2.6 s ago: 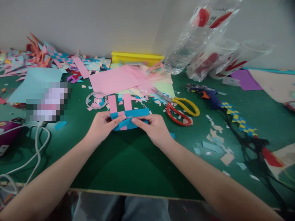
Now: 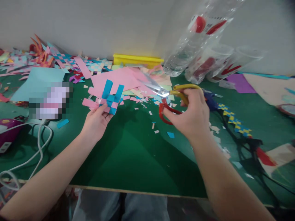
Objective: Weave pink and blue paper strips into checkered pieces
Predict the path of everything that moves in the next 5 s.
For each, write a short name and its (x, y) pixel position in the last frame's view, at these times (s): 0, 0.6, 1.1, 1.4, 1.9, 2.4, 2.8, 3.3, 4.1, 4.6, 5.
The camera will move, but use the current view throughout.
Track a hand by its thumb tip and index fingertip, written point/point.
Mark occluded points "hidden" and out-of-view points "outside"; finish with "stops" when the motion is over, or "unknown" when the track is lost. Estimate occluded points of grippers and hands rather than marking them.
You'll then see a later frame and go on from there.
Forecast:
pink and blue woven paper piece: (106, 100) (111, 101) (118, 103) (117, 103) (114, 103) (117, 105) (118, 105) (118, 105) (117, 106) (116, 106) (114, 106)
scissors with red and yellow handles: (167, 98) (147, 110) (146, 109) (146, 109) (151, 105) (146, 110) (146, 110) (145, 109) (145, 109) (146, 110) (154, 106)
left hand: (107, 104)/(107, 102) (113, 107)/(113, 107) (120, 110)/(119, 109) (120, 109)/(118, 109) (117, 108)/(117, 105) (119, 109)/(117, 107) (120, 109)/(117, 110) (121, 110)/(117, 111) (118, 107)/(116, 109) (117, 107)/(116, 107) (114, 106)/(114, 105)
right hand: (165, 107)/(175, 93) (145, 120)/(153, 105) (145, 118)/(151, 103) (146, 118)/(151, 104) (151, 114)/(156, 103) (145, 120)/(152, 105) (145, 120)/(150, 105) (145, 119)/(150, 104) (147, 117)/(149, 106) (143, 120)/(151, 106) (148, 117)/(152, 104)

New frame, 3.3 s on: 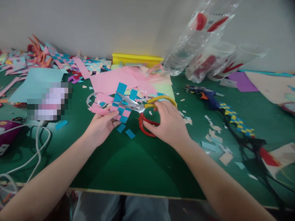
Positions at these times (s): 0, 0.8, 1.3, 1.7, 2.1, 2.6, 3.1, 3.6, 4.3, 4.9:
scissors with red and yellow handles: (145, 109) (145, 109) (145, 111) (154, 106) (167, 102) (145, 114) stops
left hand: (120, 111)/(116, 112) (117, 107)/(115, 110) (116, 107)/(115, 108) (113, 106)/(112, 105) (116, 107)/(117, 107) (116, 107)/(114, 109) (117, 108)/(116, 110) (118, 109)/(117, 110) stops
right hand: (144, 119)/(149, 104) (147, 118)/(148, 106) (143, 121)/(150, 106) (147, 117)/(152, 104) (168, 100)/(150, 109) (141, 125)/(146, 110) (141, 125)/(146, 110) (141, 124)/(146, 110) stops

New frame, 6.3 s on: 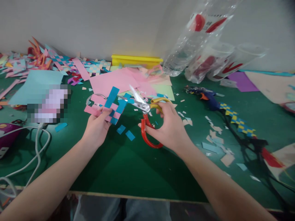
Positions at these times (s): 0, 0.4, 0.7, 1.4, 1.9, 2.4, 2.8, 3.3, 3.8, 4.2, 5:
pink and blue woven paper piece: (108, 107) (108, 106) (110, 106) (113, 108) (114, 109) (114, 109) (114, 109) (113, 109) (118, 110) (127, 115) (120, 114)
scissors with red and yellow handles: (147, 110) (143, 115) (142, 115) (142, 116) (142, 116) (142, 116) (142, 115) (156, 104) (165, 100) (171, 100) (176, 97)
left hand: (113, 108)/(110, 109) (113, 108)/(109, 107) (116, 109)/(113, 108) (117, 111)/(116, 110) (118, 112)/(116, 112) (119, 111)/(117, 110) (118, 112)/(116, 111) (117, 111)/(114, 107) (116, 112)/(115, 109) (123, 117)/(125, 112) (121, 114)/(118, 122)
right hand: (141, 123)/(151, 106) (142, 125)/(147, 110) (142, 125)/(147, 110) (142, 125)/(147, 112) (142, 125)/(147, 112) (143, 125)/(146, 113) (144, 123)/(147, 114) (150, 116)/(158, 106) (152, 113)/(161, 104) (158, 108)/(165, 100) (160, 110)/(170, 103)

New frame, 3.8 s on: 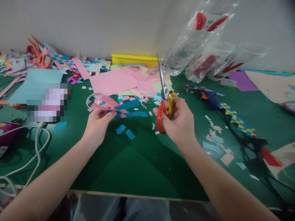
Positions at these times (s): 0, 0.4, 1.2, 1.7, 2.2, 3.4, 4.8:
pink and blue woven paper piece: (118, 109) (127, 114) (120, 113) (124, 118) (123, 111) (127, 113) (134, 137)
scissors with red and yellow handles: (165, 99) (172, 99) (177, 96) (177, 96) (177, 96) (158, 103) (150, 121)
left hand: (116, 111)/(115, 108) (123, 116)/(125, 111) (121, 113)/(119, 121) (122, 116)/(121, 115) (118, 116)/(121, 110) (119, 113)/(119, 108) (132, 131)/(128, 111)
right hand: (153, 112)/(162, 104) (158, 107)/(165, 100) (160, 109)/(170, 102) (160, 108)/(170, 99) (160, 108)/(169, 98) (149, 115)/(159, 104) (147, 133)/(147, 125)

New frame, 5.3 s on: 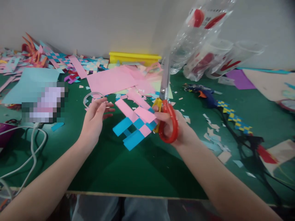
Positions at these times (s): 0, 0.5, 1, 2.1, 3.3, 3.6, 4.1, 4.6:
pink and blue woven paper piece: (137, 121) (135, 114) (126, 113) (103, 106) (111, 108) (114, 108) stops
scissors with red and yellow handles: (164, 104) (165, 106) (149, 111) (146, 110) stops
left hand: (105, 103)/(108, 100) (140, 140)/(145, 130) (133, 124)/(135, 119) (107, 106)/(108, 103) (115, 109)/(114, 105) (120, 111)/(120, 102) (118, 110)/(118, 104) (116, 108)/(116, 108)
right hand: (150, 113)/(153, 112) (150, 111)/(152, 112) (134, 128)/(143, 120) (144, 119)/(150, 105) (145, 118)/(151, 106) (145, 118)/(151, 106) (147, 117)/(150, 108) (148, 115)/(151, 110)

